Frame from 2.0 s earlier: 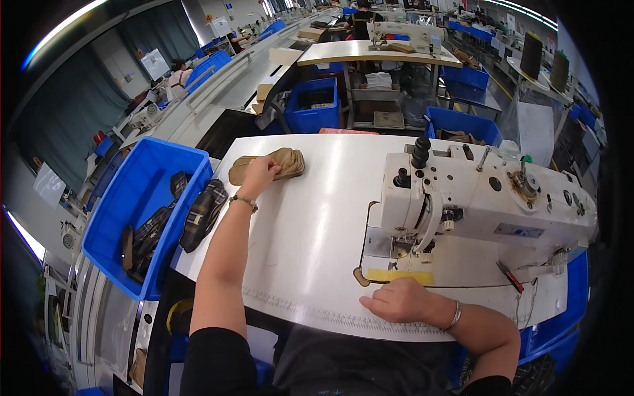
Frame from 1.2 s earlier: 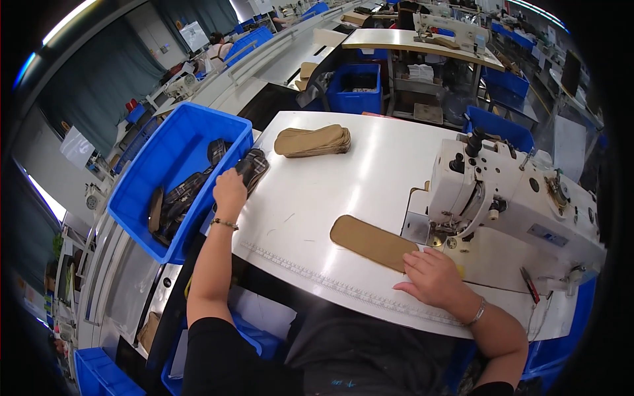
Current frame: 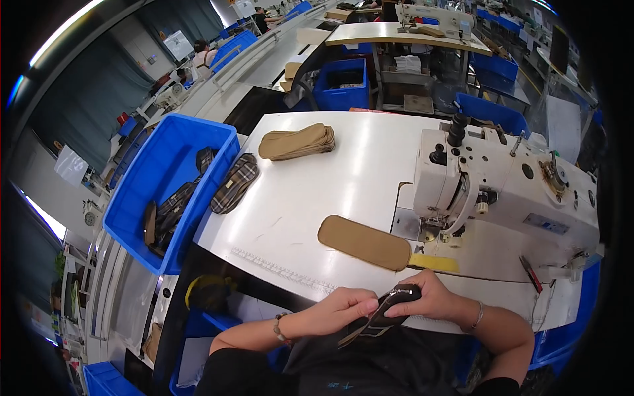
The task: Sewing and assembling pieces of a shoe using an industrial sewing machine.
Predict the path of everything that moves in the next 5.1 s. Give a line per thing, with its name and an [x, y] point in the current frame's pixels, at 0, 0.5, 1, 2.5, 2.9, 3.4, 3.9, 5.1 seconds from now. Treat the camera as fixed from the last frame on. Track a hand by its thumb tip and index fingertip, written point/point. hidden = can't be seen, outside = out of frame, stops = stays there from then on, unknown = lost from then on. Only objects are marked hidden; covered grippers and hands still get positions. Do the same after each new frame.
tan oval fabric panel: [364, 243] [364, 243] [364, 243] [364, 243] [364, 243] [364, 243] [365, 243] [339, 220]
dark plaid zippered fabric piece: [381, 313] [381, 324] [383, 314] [389, 318] [391, 313] [367, 316] [345, 300] [371, 250]
left hand: [374, 299]/[374, 302] [384, 293]/[376, 311] [388, 315]/[374, 304] [400, 306]/[406, 303] [393, 304]/[396, 297] [360, 300]/[360, 295] [358, 282]/[358, 275] [403, 237]/[399, 231]
right hand: [388, 314]/[385, 305] [388, 332]/[389, 324] [387, 305]/[390, 302] [392, 269]/[398, 290] [392, 268]/[399, 289] [373, 309]/[383, 317] [383, 299]/[393, 284] [405, 277]/[410, 269]

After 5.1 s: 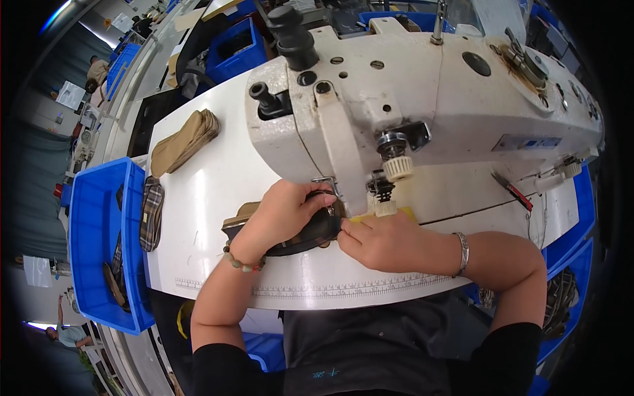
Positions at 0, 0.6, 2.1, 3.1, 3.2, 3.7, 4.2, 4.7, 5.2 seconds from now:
tan oval fabric panel: [252, 210] [252, 212] [274, 205] [272, 204] [261, 209] [257, 195] stops
dark plaid zippered fabric piece: [295, 234] [300, 237] [297, 227] [299, 225] [292, 229] [300, 214] [303, 209] [312, 214] [255, 212]
left hand: [332, 199]/[327, 192] [334, 206]/[330, 200] [350, 200]/[343, 193] [348, 197]/[342, 190] [340, 194]/[333, 189] [334, 176]/[334, 158] [339, 166]/[341, 144] [320, 196]/[320, 175] [336, 198]/[336, 185]
right hand: [353, 245]/[355, 235] [359, 246]/[352, 231] [376, 242]/[361, 224] [375, 241]/[362, 224] [371, 236]/[357, 218] [367, 223]/[361, 213] [372, 220]/[369, 215] [369, 220]/[358, 206] [364, 201]/[361, 193]

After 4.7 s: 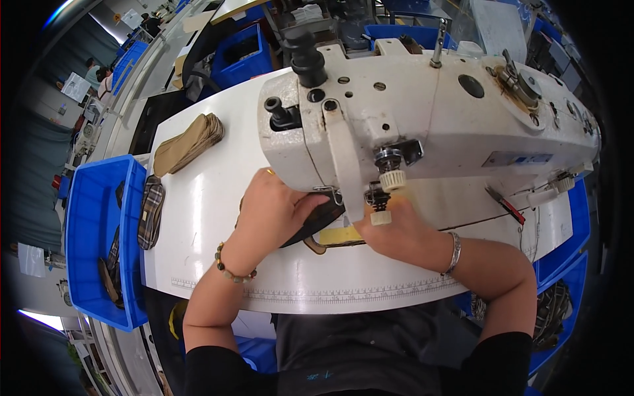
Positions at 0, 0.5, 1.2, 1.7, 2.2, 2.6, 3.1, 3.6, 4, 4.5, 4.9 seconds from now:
dark plaid zippered fabric piece: [309, 222] [254, 217] [250, 212] [247, 217] [246, 218] [245, 220] [303, 257] [302, 260] [305, 259] [297, 261] [308, 272]
left hand: [318, 205]/[318, 185] [333, 208]/[333, 195] [330, 213]/[334, 197] [328, 209]/[333, 194] [326, 200]/[329, 186] [326, 196]/[328, 182] [324, 202]/[326, 185] [332, 199]/[329, 175] [331, 195]/[321, 180] [325, 191]/[316, 184] [327, 219]/[330, 206]
right hand: [364, 231]/[354, 217] [360, 211]/[358, 204] [366, 232]/[352, 213] [365, 237]/[355, 219] [364, 237]/[367, 235] [362, 234]/[363, 231] [357, 236]/[345, 223] [353, 235]/[342, 220] [359, 231]/[347, 221] [348, 246]/[343, 236] [345, 258]/[355, 250]

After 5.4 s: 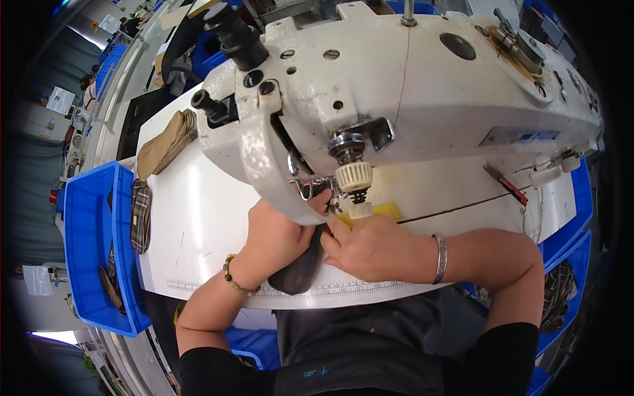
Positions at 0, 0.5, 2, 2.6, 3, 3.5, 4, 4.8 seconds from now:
tan oval fabric panel: hidden hidden [327, 271] [317, 232] [284, 195] [317, 266] [324, 263] [323, 262]
dark plaid zippered fabric piece: [300, 265] [307, 262] [317, 234] [294, 192] [310, 207] [316, 208] [315, 210] [311, 211]
left hand: [312, 213]/[318, 197] [309, 216]/[316, 198] [311, 234]/[318, 202] [276, 231]/[284, 206] [336, 263]/[343, 258] [318, 240]/[328, 232] [311, 238]/[324, 226] [304, 242]/[316, 223]
right hand: [335, 257]/[342, 243] [344, 248]/[343, 234] [346, 249]/[342, 229] [349, 241]/[326, 222] [353, 230]/[351, 221] [352, 234]/[360, 230] [352, 241]/[362, 241] [354, 234]/[358, 235]

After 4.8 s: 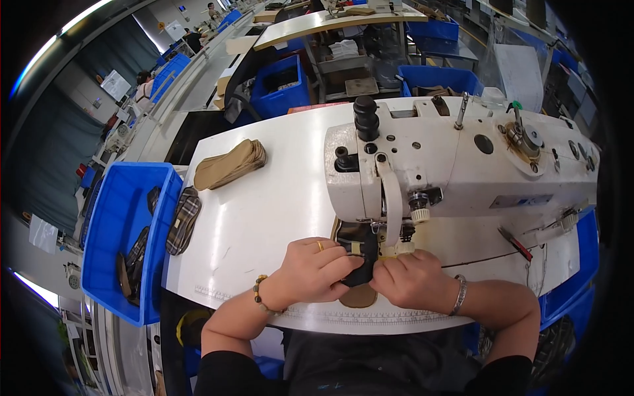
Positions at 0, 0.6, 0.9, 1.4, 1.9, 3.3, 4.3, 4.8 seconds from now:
tan oval fabric panel: [358, 293] [368, 298] [366, 300] [353, 299] [328, 241] [330, 238] [328, 232] hidden
dark plaid zippered fabric piece: [357, 249] [357, 258] [357, 253] [354, 254] [352, 253] [357, 270] [353, 244] [364, 249]
left hand: [345, 274]/[360, 258] [367, 302]/[375, 257] [355, 286]/[371, 258] [351, 278]/[362, 261] [344, 284]/[365, 270] [349, 283]/[365, 268] [353, 275]/[370, 258] [350, 256]/[364, 238]
right hand: [386, 274]/[390, 275] [384, 270]/[385, 267] [384, 275]/[387, 274] [363, 306]/[382, 292] [380, 296]/[382, 291] [376, 297]/[382, 289] [377, 294]/[374, 282] [380, 272]/[377, 262]

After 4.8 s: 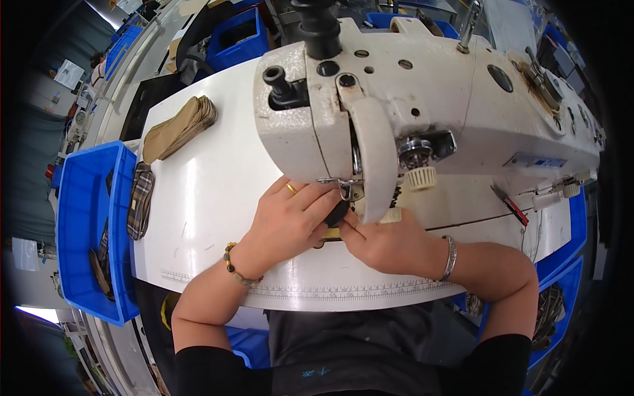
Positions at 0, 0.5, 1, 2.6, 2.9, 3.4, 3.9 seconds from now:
dark plaid zippered fabric piece: [336, 210] [337, 201] [331, 209] [323, 195] [324, 197] stops
left hand: [321, 219]/[334, 198] [321, 211]/[328, 200] [333, 225]/[335, 203] [332, 197]/[329, 172] [336, 197]/[334, 171] [334, 203]/[335, 179] [330, 196]/[333, 176]
right hand: [358, 236]/[352, 224] [359, 214]/[360, 215] [361, 220]/[357, 215] [367, 221]/[380, 214] [360, 219]/[373, 211] [363, 218]/[352, 202] [361, 228]/[345, 209]

